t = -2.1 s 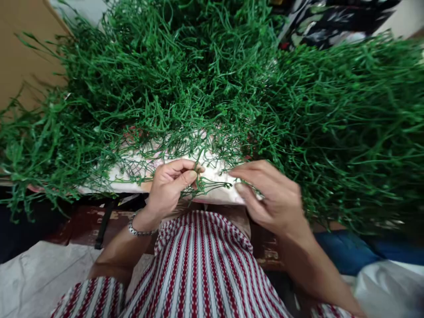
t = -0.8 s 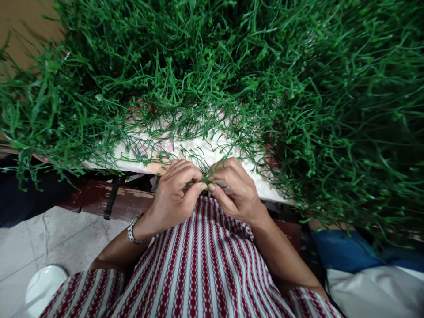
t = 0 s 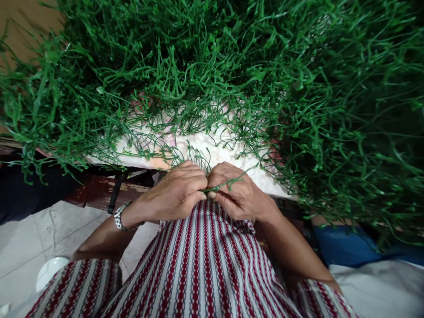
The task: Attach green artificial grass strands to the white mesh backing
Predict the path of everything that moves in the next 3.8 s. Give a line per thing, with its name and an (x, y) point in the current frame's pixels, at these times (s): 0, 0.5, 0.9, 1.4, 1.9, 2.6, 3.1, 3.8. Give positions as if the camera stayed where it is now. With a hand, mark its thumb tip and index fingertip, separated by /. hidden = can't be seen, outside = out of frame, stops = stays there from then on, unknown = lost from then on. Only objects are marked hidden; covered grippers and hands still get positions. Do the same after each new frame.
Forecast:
green artificial grass sprig: (212, 187) (201, 183) (205, 173) (205, 174) (210, 184) (181, 162) (204, 145) (215, 147)
left hand: (204, 190)/(198, 198) (195, 190)/(181, 197) (204, 176)/(197, 185) (206, 172)/(204, 181) (195, 187)/(194, 198) (184, 141)/(185, 151) (210, 123)/(201, 138) (221, 134)/(213, 138)
right hand: (210, 194)/(213, 198) (223, 186)/(221, 193) (208, 172)/(205, 171) (205, 178)/(202, 166) (218, 188)/(213, 196) (248, 162)/(237, 166) (230, 148)/(222, 144) (222, 145)/(217, 142)

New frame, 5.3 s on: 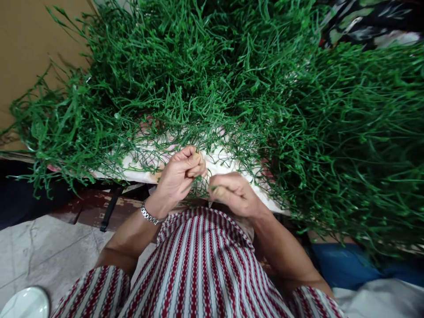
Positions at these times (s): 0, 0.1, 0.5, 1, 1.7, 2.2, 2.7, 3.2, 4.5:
green artificial grass sprig: (201, 184) (200, 183) (187, 184) (187, 191) (188, 198) (190, 203) (192, 209) (187, 213) (188, 196)
small green plastic grass pieces: (216, 189) (244, 177) (233, 184) (208, 176) (211, 180) (212, 183) (215, 185) (205, 188) (221, 178)
left hand: (205, 155)/(194, 165) (200, 152)/(190, 162) (182, 144)/(173, 158) (190, 197)/(203, 191) (196, 185)/(196, 190) (193, 185)/(196, 192) (195, 189)/(195, 195) (190, 190)/(192, 194) (191, 176)/(194, 179)
right hand: (218, 190)/(221, 200) (243, 177)/(236, 188) (222, 187)/(216, 175) (203, 180)/(205, 182) (201, 186)/(201, 186) (198, 189)/(202, 190) (202, 190)/(204, 189) (207, 186)/(208, 188) (211, 180)/(204, 181)

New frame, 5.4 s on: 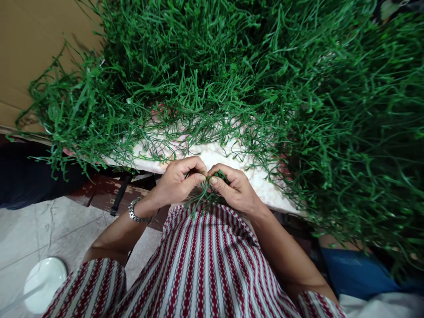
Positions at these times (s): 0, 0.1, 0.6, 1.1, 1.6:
green artificial grass sprig: (203, 193) (204, 195) (205, 190) (208, 192) (206, 212)
small green plastic grass pieces: (221, 176) (221, 176) (221, 176) (223, 176) (216, 196)
left hand: (204, 176)/(204, 179) (204, 174)/(204, 178) (202, 176)/(205, 175) (207, 176)/(208, 178) (211, 193)/(197, 201)
right hand: (210, 178)/(210, 184) (210, 177)/(210, 183) (208, 180)/(211, 180) (216, 178)/(214, 178) (211, 200)/(219, 202)

